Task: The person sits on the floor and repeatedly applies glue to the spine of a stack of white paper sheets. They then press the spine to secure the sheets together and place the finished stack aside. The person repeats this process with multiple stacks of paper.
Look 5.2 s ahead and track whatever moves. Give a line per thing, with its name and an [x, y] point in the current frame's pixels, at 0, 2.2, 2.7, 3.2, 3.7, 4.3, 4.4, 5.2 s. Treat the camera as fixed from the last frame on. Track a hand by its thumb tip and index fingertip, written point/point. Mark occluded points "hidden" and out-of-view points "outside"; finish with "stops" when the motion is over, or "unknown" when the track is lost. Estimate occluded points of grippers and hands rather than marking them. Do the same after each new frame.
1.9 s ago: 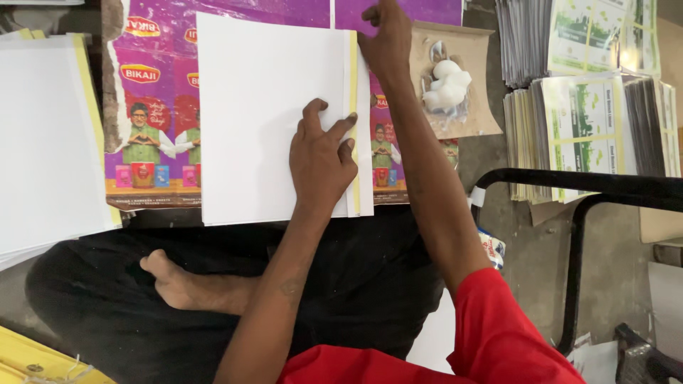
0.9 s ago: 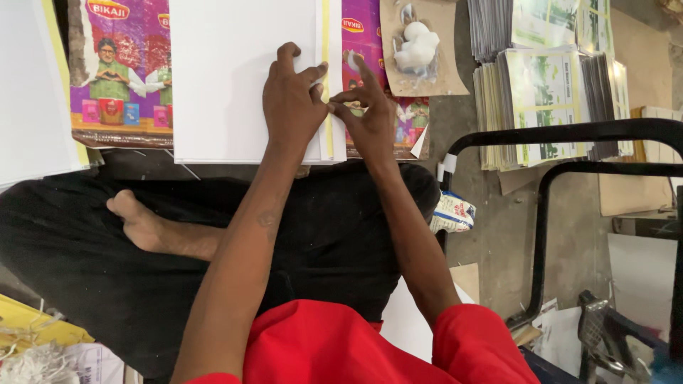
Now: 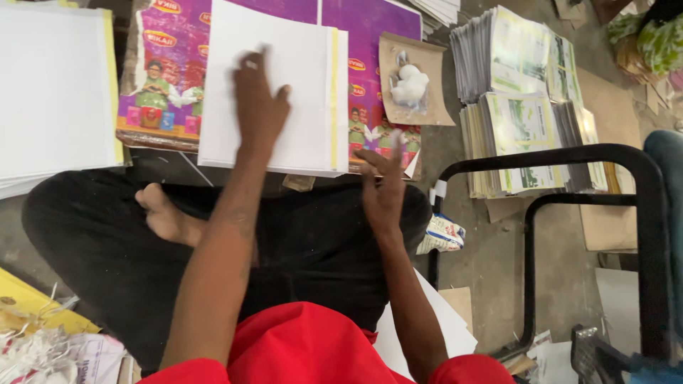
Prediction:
white folded paper with yellow strip: [271, 91] [96, 109] stops
left hand: [290, 86]/[262, 44] [294, 101]/[304, 82] [294, 93]/[303, 79] [333, 108]/[304, 89] [332, 109]/[296, 88] [335, 112]/[295, 78] [333, 109]/[295, 77] [340, 100]/[299, 88]
right hand: [364, 166]/[399, 134] [345, 75]/[346, 72] [347, 144]/[321, 124] [338, 203]/[336, 170] [344, 188]/[355, 155] [347, 180]/[357, 148] [347, 180]/[357, 148] [359, 149]/[382, 120]

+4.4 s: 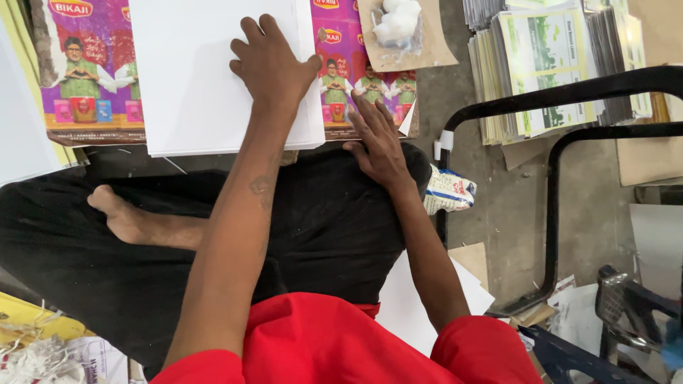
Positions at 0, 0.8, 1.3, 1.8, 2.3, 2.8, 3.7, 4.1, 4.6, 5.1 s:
white folded paper with yellow strip: [226, 68] [228, 70] [228, 68] [226, 63] [226, 55] [225, 44] [226, 49] [231, 42] outside outside
left hand: [317, 61]/[264, 26] [323, 48]/[272, 41] [304, 61]/[284, 60] [300, 60]/[291, 63] [302, 64]/[280, 41] [298, 64]/[297, 35] [294, 62]/[296, 38] [214, 51]/[139, 10] outside outside
right hand: [343, 145]/[348, 108] [351, 108]/[375, 68] [343, 96]/[371, 55] [324, 69]/[354, 19] [303, 31]/outside unknown

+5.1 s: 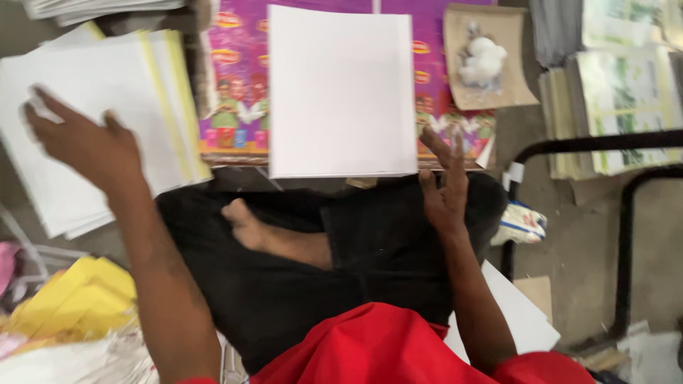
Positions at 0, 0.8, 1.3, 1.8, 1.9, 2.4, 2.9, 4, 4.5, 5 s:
white folded paper with yellow strip: [94, 128] [145, 142] stops
white folded paper with yellow strip: [341, 94] [341, 94] [341, 94] [341, 94] [341, 94] [341, 94] [341, 94] [323, 106] stops
left hand: [114, 123]/[42, 100] [378, 144]/[376, 112] [381, 107]/[388, 87] [364, 107]/[373, 91] [363, 108]/[372, 91] [362, 108]/[375, 89] [372, 105]/[375, 94] [384, 111]/[371, 113] [386, 112]/[369, 93] [383, 112]/[387, 87]
right hand: [420, 167]/[457, 128] [502, 97]/[492, 73] [474, 116]/[478, 89] [414, 37]/[405, 36] [409, 32]/[404, 49] [408, 85]/[387, 77] [406, 195]/[392, 176] [435, 153]/[456, 118] [379, 92]/[432, 38] [383, 34]/[401, 27]

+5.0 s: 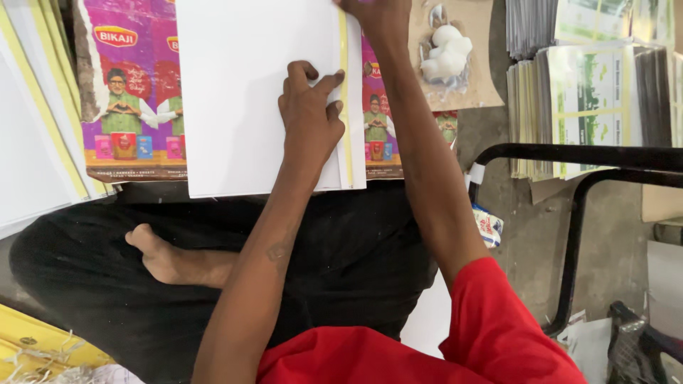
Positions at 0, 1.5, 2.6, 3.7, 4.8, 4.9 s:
white folded paper with yellow strip: [265, 94] [268, 87] outside stops
left hand: [337, 105]/[341, 75] [223, 110]/[171, 86] [237, 101]/[234, 65] [298, 106]/[312, 78] [342, 98]/[313, 81] [334, 96]/[313, 83]
right hand: [341, 3]/outside [360, 153]/[374, 109] [395, 143]/[397, 103] [357, 107]/[328, 88] [378, 182]/[393, 150] [377, 180]/[393, 147]

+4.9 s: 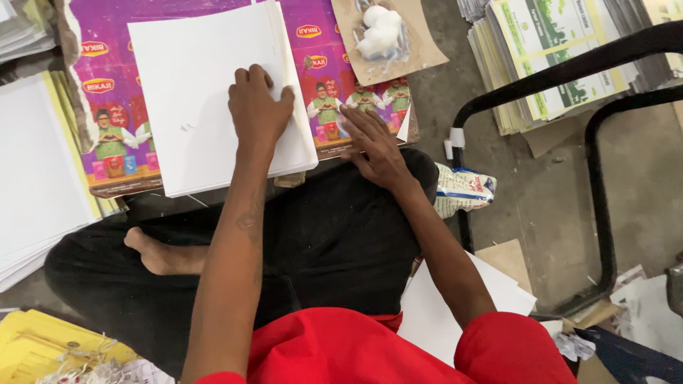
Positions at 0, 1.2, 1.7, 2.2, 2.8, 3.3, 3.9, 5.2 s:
white folded paper with yellow strip: [218, 99] [218, 102] [218, 94] [212, 96] [219, 95] [158, 117] [46, 162] [46, 162]
left hand: [288, 92]/[266, 85] [281, 96]/[267, 69] [278, 94]/[274, 73] [276, 96]/[273, 76] [238, 83]/[216, 58] [92, 129]/[53, 119] [7, 168]/[0, 166] [247, 95]/[250, 73]
right hand: [342, 154]/[340, 118] [278, 22]/outside [290, 75]/outside [294, 155]/[315, 82] [286, 139]/[292, 86] [294, 132]/[314, 82] [339, 122]/[342, 83] [331, 116]/[286, 106]

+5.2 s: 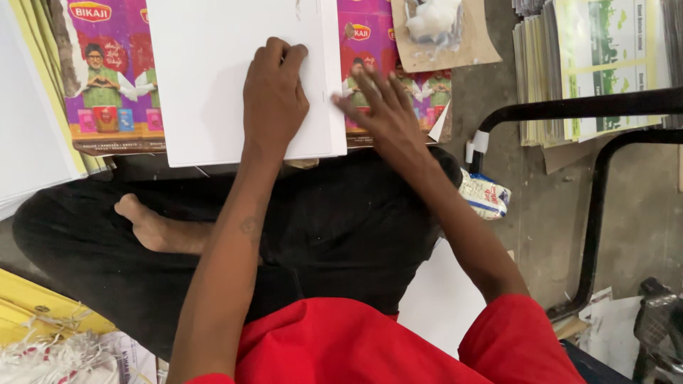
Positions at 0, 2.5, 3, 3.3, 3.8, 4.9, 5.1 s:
white folded paper with yellow strip: [248, 75] [242, 62] [243, 66] [244, 77] [252, 71] [17, 100] [17, 100]
left hand: [291, 75]/[300, 51] [321, 82]/[317, 46] [316, 84]/[317, 48] [312, 81]/[318, 48] [256, 58]/[204, 13] unknown

